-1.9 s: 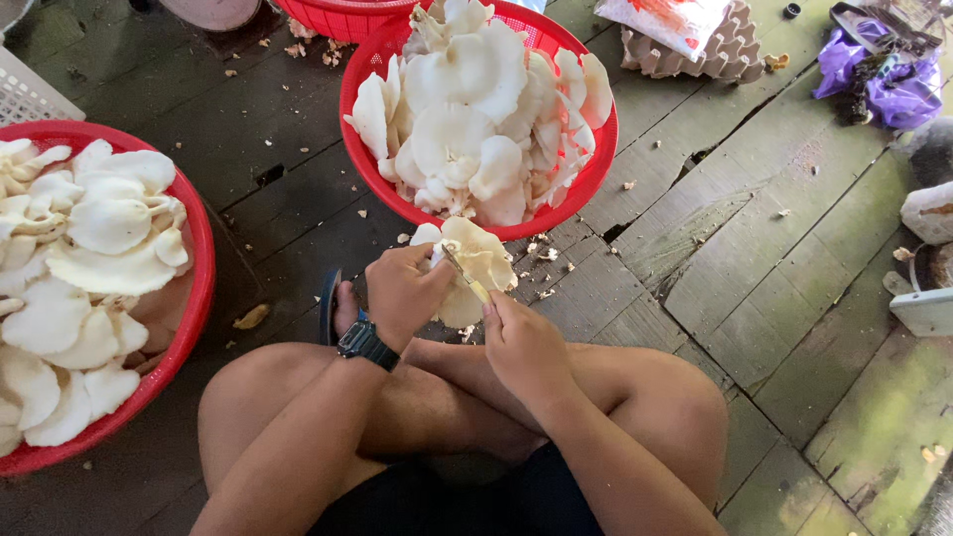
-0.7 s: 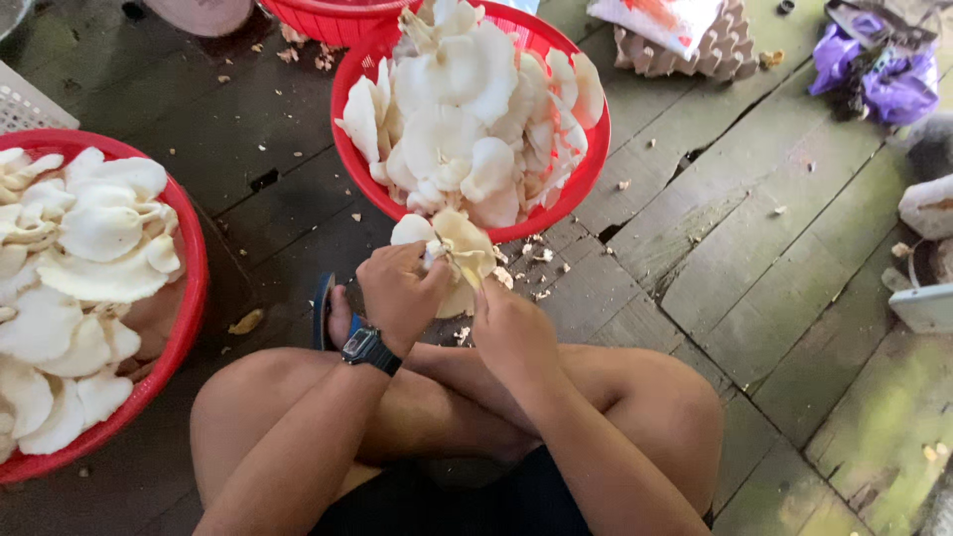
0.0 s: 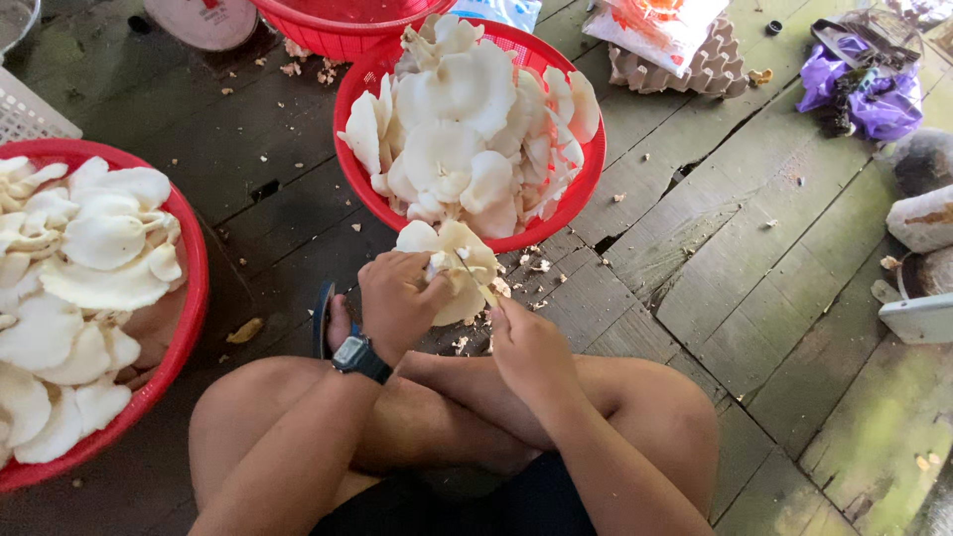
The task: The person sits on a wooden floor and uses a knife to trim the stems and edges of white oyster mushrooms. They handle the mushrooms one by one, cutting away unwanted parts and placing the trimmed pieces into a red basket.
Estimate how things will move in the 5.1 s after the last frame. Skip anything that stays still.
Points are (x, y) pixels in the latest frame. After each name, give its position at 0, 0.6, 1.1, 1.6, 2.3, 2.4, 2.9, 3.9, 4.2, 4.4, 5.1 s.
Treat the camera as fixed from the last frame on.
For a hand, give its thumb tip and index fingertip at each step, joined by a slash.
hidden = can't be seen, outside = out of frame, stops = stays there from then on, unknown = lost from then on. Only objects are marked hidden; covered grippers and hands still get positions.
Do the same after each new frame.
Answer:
small knife with pale yellow handle: (479, 284) (472, 291) (467, 300) (470, 296) (472, 282) (480, 291) (488, 285) (469, 291) (470, 292) (467, 286) (473, 278)
right hand: (497, 316)/(492, 319) (489, 322)/(493, 315) (487, 327)/(482, 321) (493, 325)/(493, 341) (490, 310)/(490, 326) (498, 320)/(498, 333) (503, 314)/(497, 319) (487, 324)/(485, 320) (487, 323)/(487, 324) (480, 312)/(479, 319) (487, 300)/(483, 315)

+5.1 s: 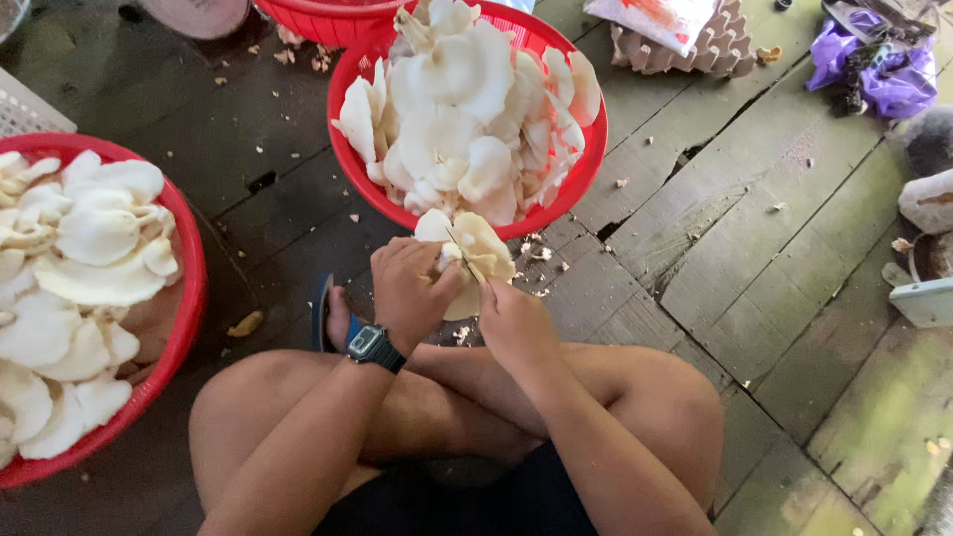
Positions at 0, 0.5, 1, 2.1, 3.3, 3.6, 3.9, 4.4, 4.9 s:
white oyster mushroom cluster: (466, 259) (450, 262) (445, 259) (470, 269) (458, 272) (461, 280) (460, 283) (459, 283) (442, 273)
small knife with pale yellow handle: (472, 268) (467, 288) (490, 273) (491, 253) (482, 288) (482, 288) (479, 284) (484, 276) (495, 289)
left hand: (460, 270)/(451, 260) (444, 276)/(436, 254) (454, 281)/(442, 265) (484, 307)/(477, 290) (463, 284)/(448, 266) (469, 287)/(456, 269) (466, 287)/(454, 277) (470, 281)/(455, 270) (470, 284)/(447, 273)
right hand: (486, 290)/(483, 305) (485, 314)/(480, 306) (471, 294)/(482, 293) (479, 296)/(489, 281) (506, 319)/(509, 302) (506, 313)/(505, 299) (506, 312)/(508, 295) (504, 305)/(508, 288) (509, 316)/(520, 299)

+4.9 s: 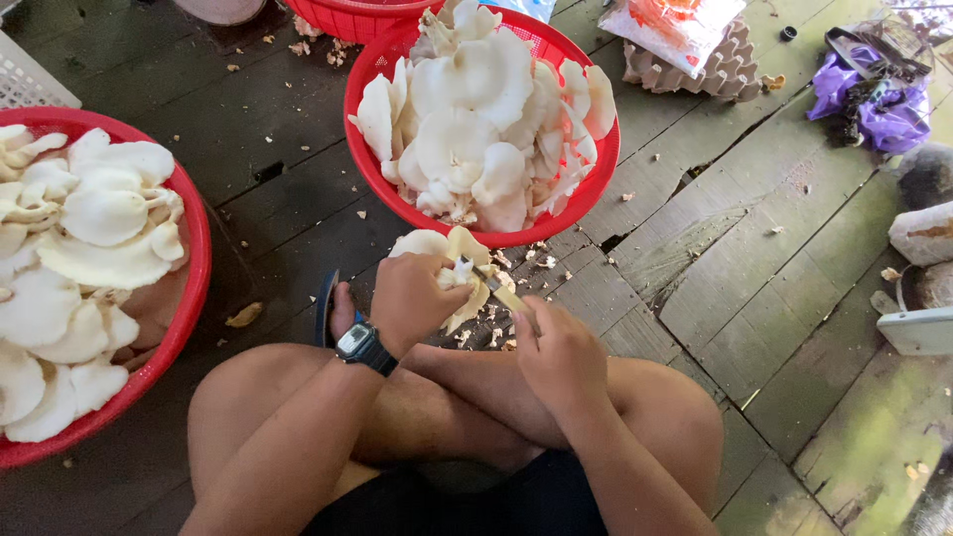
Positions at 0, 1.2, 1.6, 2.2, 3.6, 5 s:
white oyster mushroom cluster: (450, 272) (451, 272) (454, 265) (463, 271) (470, 286) (467, 296)
small knife with pale yellow handle: (502, 292) (486, 276) (498, 285) (494, 288) (489, 288) (499, 294)
left hand: (477, 285)/(454, 273) (477, 288)/(453, 276) (484, 290)/(459, 275) (480, 287)/(463, 271) (470, 294)/(463, 279) (458, 292)/(451, 277)
right hand: (515, 319)/(526, 303) (501, 308)/(513, 303) (515, 312)/(511, 312) (517, 317)/(517, 311) (509, 314)/(502, 311) (520, 317)/(514, 316)

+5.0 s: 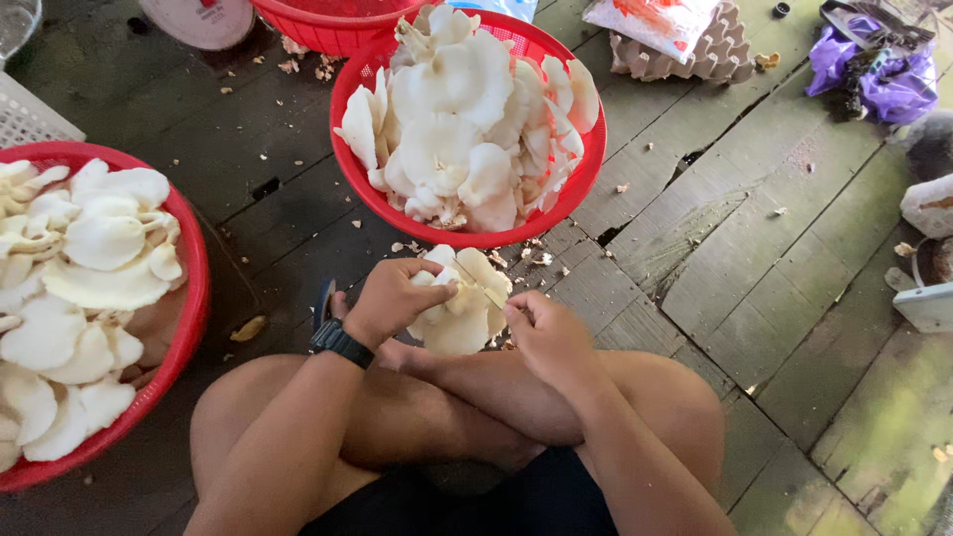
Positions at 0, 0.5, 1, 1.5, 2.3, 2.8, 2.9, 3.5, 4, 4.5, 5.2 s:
white oyster mushroom cluster: (460, 298) (466, 285) (464, 270) (466, 274) (456, 266) (459, 260) (453, 258) (441, 254) (442, 265) stops
small knife with pale yellow handle: (490, 295) (471, 288) (470, 281) (471, 287) (468, 288) (477, 285) (478, 290) (480, 288) (479, 285) (488, 294) (494, 290)
left hand: (450, 294)/(444, 281) (454, 283)/(445, 273) (452, 274)/(444, 261) (453, 271)/(443, 256) (450, 270)/(442, 255) (450, 261)/(440, 247) (452, 269)/(443, 251) (466, 283)/(445, 279) (465, 293)/(451, 281) (463, 293)/(452, 283) (456, 275)/(447, 268)
right hand: (512, 316)/(507, 316) (489, 316)/(490, 316) (487, 313)/(487, 312) (479, 309)/(479, 313) (479, 315)/(476, 322) (490, 312)/(483, 319) (490, 313)/(488, 314) (499, 316)/(500, 312) (494, 306)/(497, 313) (508, 314)/(505, 320) (511, 310)/(507, 312)

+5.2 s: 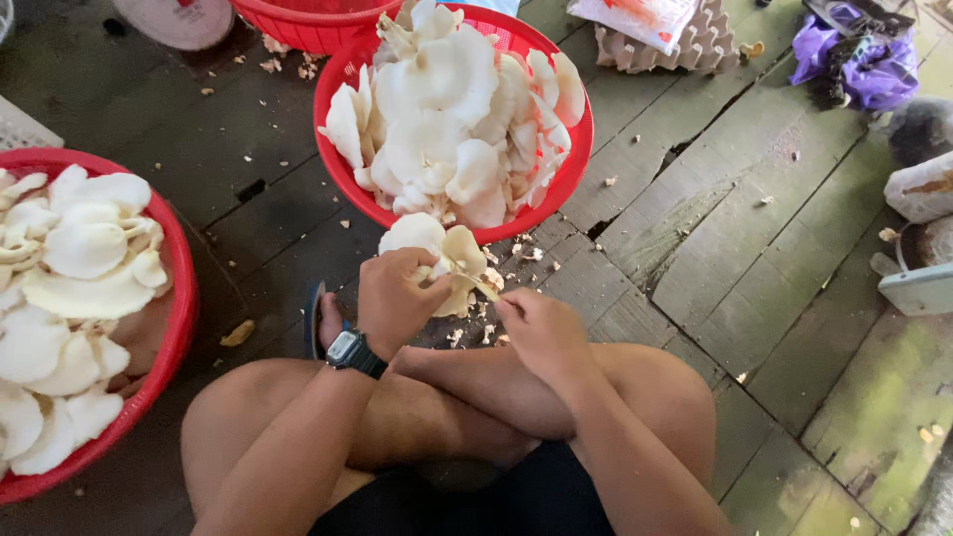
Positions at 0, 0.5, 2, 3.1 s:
white oyster mushroom cluster: (436, 261) (448, 269) (455, 287) (459, 262)
small knife with pale yellow handle: (484, 289) (480, 273) (509, 262) (555, 236)
left hand: (446, 275)/(436, 268) (465, 296)/(452, 271) (414, 261)/(422, 267) (395, 260)/(363, 203)
right hand: (501, 308)/(498, 310) (457, 289)/(461, 293) (491, 306)/(494, 297) (506, 295)/(513, 268)

